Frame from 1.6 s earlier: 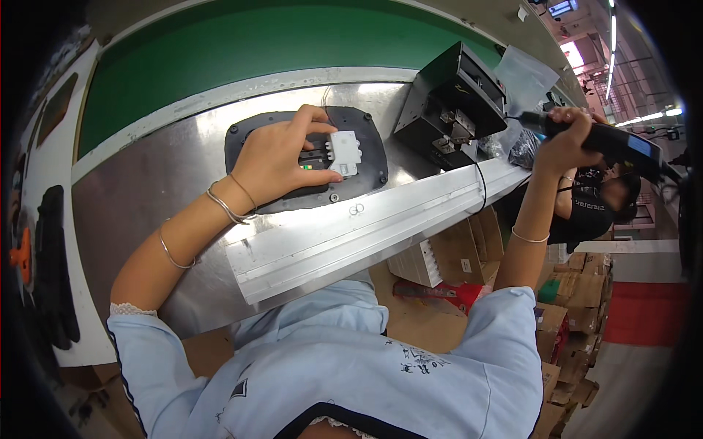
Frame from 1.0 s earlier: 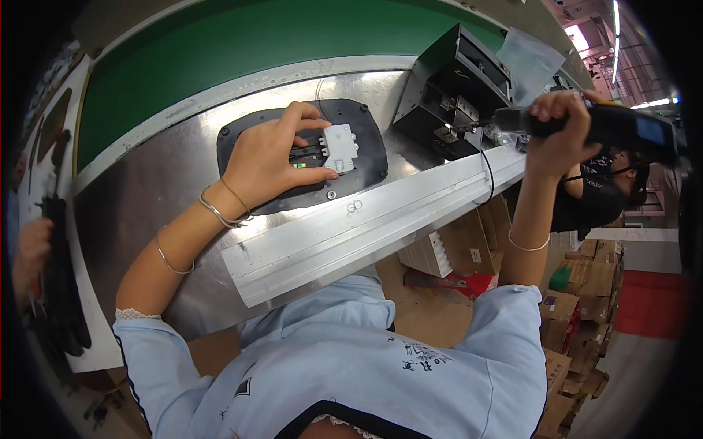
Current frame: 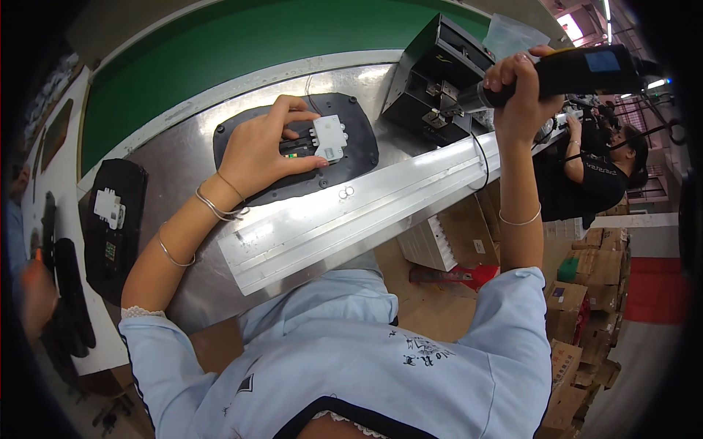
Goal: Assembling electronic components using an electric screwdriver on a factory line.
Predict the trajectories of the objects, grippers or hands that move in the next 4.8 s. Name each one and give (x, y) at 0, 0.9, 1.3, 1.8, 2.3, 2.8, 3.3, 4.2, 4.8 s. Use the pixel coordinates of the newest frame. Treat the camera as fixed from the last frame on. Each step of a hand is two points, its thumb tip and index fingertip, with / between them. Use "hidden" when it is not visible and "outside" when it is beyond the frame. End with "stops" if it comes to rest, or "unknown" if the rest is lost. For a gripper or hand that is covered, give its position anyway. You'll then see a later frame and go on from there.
black electric screwdriver: (560, 75) (456, 35) (396, 22) (385, 24) (380, 17) (543, 56) (531, 59) (393, 39) (397, 26)
black oval panel with white module: (297, 147) (258, 155) (254, 154) (256, 155) (257, 157) (265, 150) (277, 148) (259, 158) (258, 156)
right hand: (517, 57)/(530, 47) (404, 34)/(412, 5) (339, 35)/(349, 7) (329, 39)/(336, 16) (320, 30)/(333, 6) (504, 41)/(515, 28) (495, 48)/(505, 38) (339, 52)/(344, 23) (336, 51)/(344, 21)

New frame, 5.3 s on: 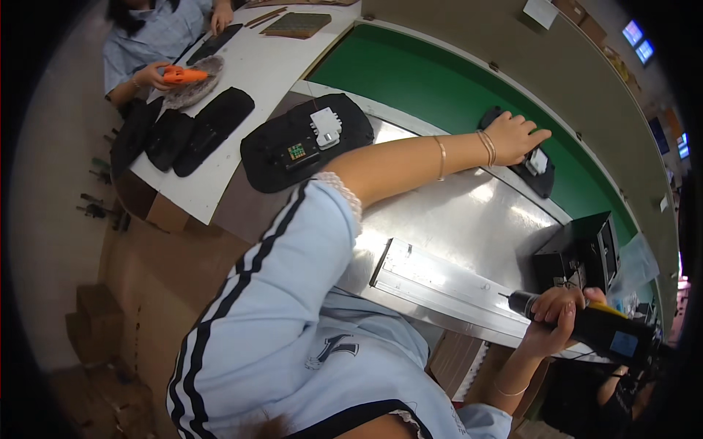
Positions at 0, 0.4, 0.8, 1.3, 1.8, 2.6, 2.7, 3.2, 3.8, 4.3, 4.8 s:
black electric screwdriver: (588, 326) (589, 335) (600, 355) (661, 303) (649, 279) (600, 213) (596, 209) (638, 297) (637, 287) (602, 234) (595, 222)
black oval panel with white module: (518, 151) (572, 175) stops
black oval panel with white module: (306, 142) (311, 139) (362, 155) (450, 219) (450, 222) stops
left hand: (526, 169)/(545, 142) (333, 130)/(337, 104) (370, 166)/(384, 143) (455, 243)/(479, 232) (459, 253)/(480, 237) (465, 254)/(485, 238) stops
right hand: (570, 304)/(587, 290) (578, 320)/(592, 301) (591, 328)/(608, 311) (638, 270)/(652, 267) (626, 256)/(638, 247) (562, 193)/(577, 185) (557, 190)/(571, 183) (626, 263)/(643, 252) (621, 262)/(632, 251) (570, 211)/(584, 198) (556, 203)/(571, 185)

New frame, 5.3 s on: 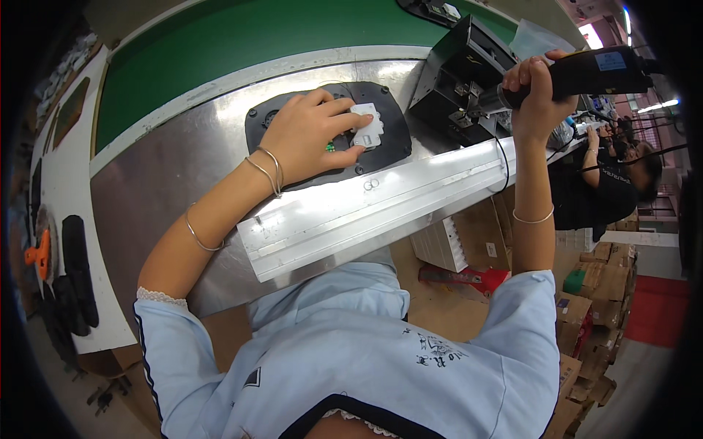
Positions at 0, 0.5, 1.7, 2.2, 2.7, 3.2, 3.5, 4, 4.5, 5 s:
black electric screwdriver: (571, 77) (554, 73) (414, 13) (567, 84) (565, 75) (513, 69) (446, 37) (435, 38) (424, 21) (510, 103)
black oval panel with white module: (328, 135) (332, 134) (336, 135) (331, 135) (327, 133) (334, 134) (339, 134) (339, 134) (337, 130) (322, 15)
left hand: (357, 150)/(364, 122) (359, 146)/(350, 87) (365, 149)/(350, 96) (359, 147)/(345, 98) (356, 147)/(343, 99) (363, 146)/(350, 99) (367, 150)/(351, 103) (368, 150)/(353, 102) (366, 146)/(351, 100) (269, 56)/(263, 23)
right hand: (533, 59)/(545, 51) (516, 54)/(520, 29) (361, 31)/(366, 9) (528, 66)/(537, 41) (526, 55)/(539, 49) (470, 57)/(471, 20) (393, 41)/(401, 11) (390, 42)/(397, 15) (364, 33)/(375, 11) (473, 86)/(474, 54)

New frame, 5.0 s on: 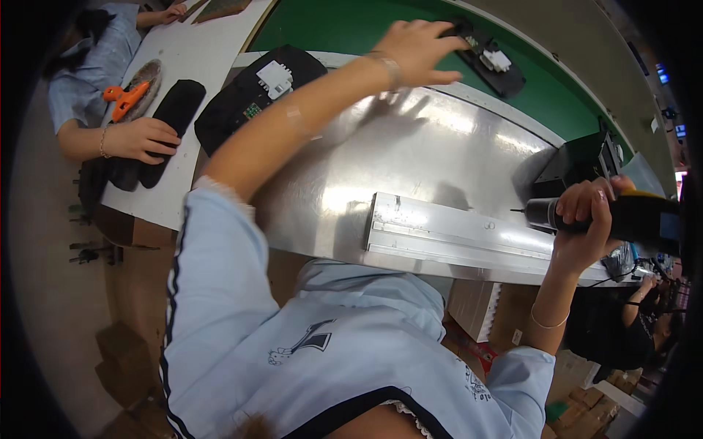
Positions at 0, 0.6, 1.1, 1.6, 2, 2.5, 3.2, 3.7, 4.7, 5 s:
black electric screwdriver: (615, 217) (645, 232) (646, 220) (626, 183) (606, 151) (600, 143) (651, 218) (639, 199) (602, 149) (594, 143)
black oval panel with white module: (258, 99) (301, 107) (451, 166) (451, 165) (450, 167) (452, 166) stops
left hand: (456, 76)/(463, 45) (300, 104)/(312, 85) (467, 187)/(480, 176) (469, 190)/(482, 177) (474, 195)/(482, 182) (475, 194)/(481, 180) (471, 191)/(479, 175) (474, 190)/(481, 176) (471, 192)/(481, 176) (474, 195)/(483, 182)
right hand: (600, 193)/(609, 172) (637, 205)/(652, 185) (635, 193)/(644, 191) (606, 160)/(617, 139) (575, 134)/(586, 119) (560, 123)/(569, 109) (635, 190)/(644, 190) (617, 172)/(628, 150) (554, 131)/(569, 128) (558, 131)/(568, 115)

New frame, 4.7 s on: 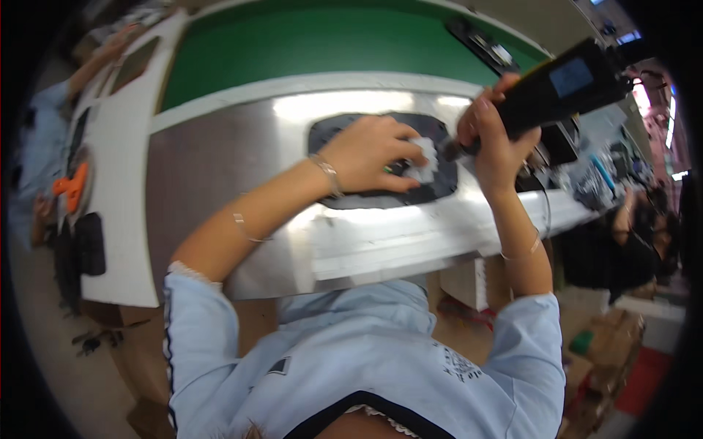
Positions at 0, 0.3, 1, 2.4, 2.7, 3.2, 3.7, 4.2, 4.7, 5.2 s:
black electric screwdriver: (538, 99) (527, 94) (621, 141) (512, 85) (510, 83) (499, 77) (592, 132) (610, 141) (575, 137) (523, 97)
left hand: (409, 184)/(415, 165) (413, 186)/(420, 169) (397, 182)/(412, 163) (421, 190)/(419, 132) (421, 189)/(421, 134) (421, 190)/(415, 136) (416, 186)/(416, 132) (413, 186)/(413, 130) (417, 187)/(417, 132) (420, 189)/(419, 133)
right hand: (475, 97)/(493, 87) (481, 95)/(489, 73) (594, 122)/(601, 117) (457, 83)/(470, 59) (453, 83)/(465, 59) (436, 81)/(451, 67) (550, 106)/(561, 76) (582, 121)/(594, 115) (534, 118)/(543, 81) (464, 93)/(479, 74)

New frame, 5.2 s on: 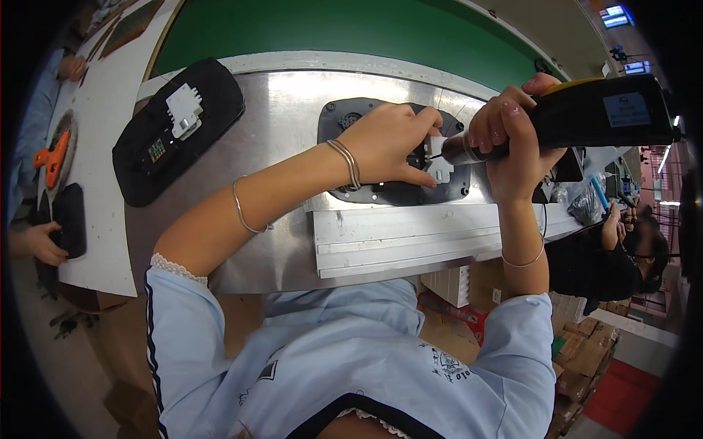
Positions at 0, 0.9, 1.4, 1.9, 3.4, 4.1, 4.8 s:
black electric screwdriver: (562, 117) (541, 111) (590, 244) (586, 258) (634, 184) (624, 168) (543, 70)
black oval panel with white module: (394, 151) (402, 150) (400, 106) (409, 22) stops
black oval panel with white module: (178, 131) (178, 131) (178, 131) (178, 131) (338, 137) stops
left hand: (430, 185)/(435, 128) (431, 186)/(433, 135) (416, 131)/(441, 89) (189, 101)/(194, 74) (347, 162)/(359, 125) (353, 166)/(370, 129) (365, 169)/(375, 139)
right hand: (506, 101)/(523, 84) (486, 105)/(500, 94) (562, 224)/(579, 191) (561, 244)/(576, 213) (608, 159)/(617, 149) (596, 146)/(606, 143) (477, 56)/(494, 36)

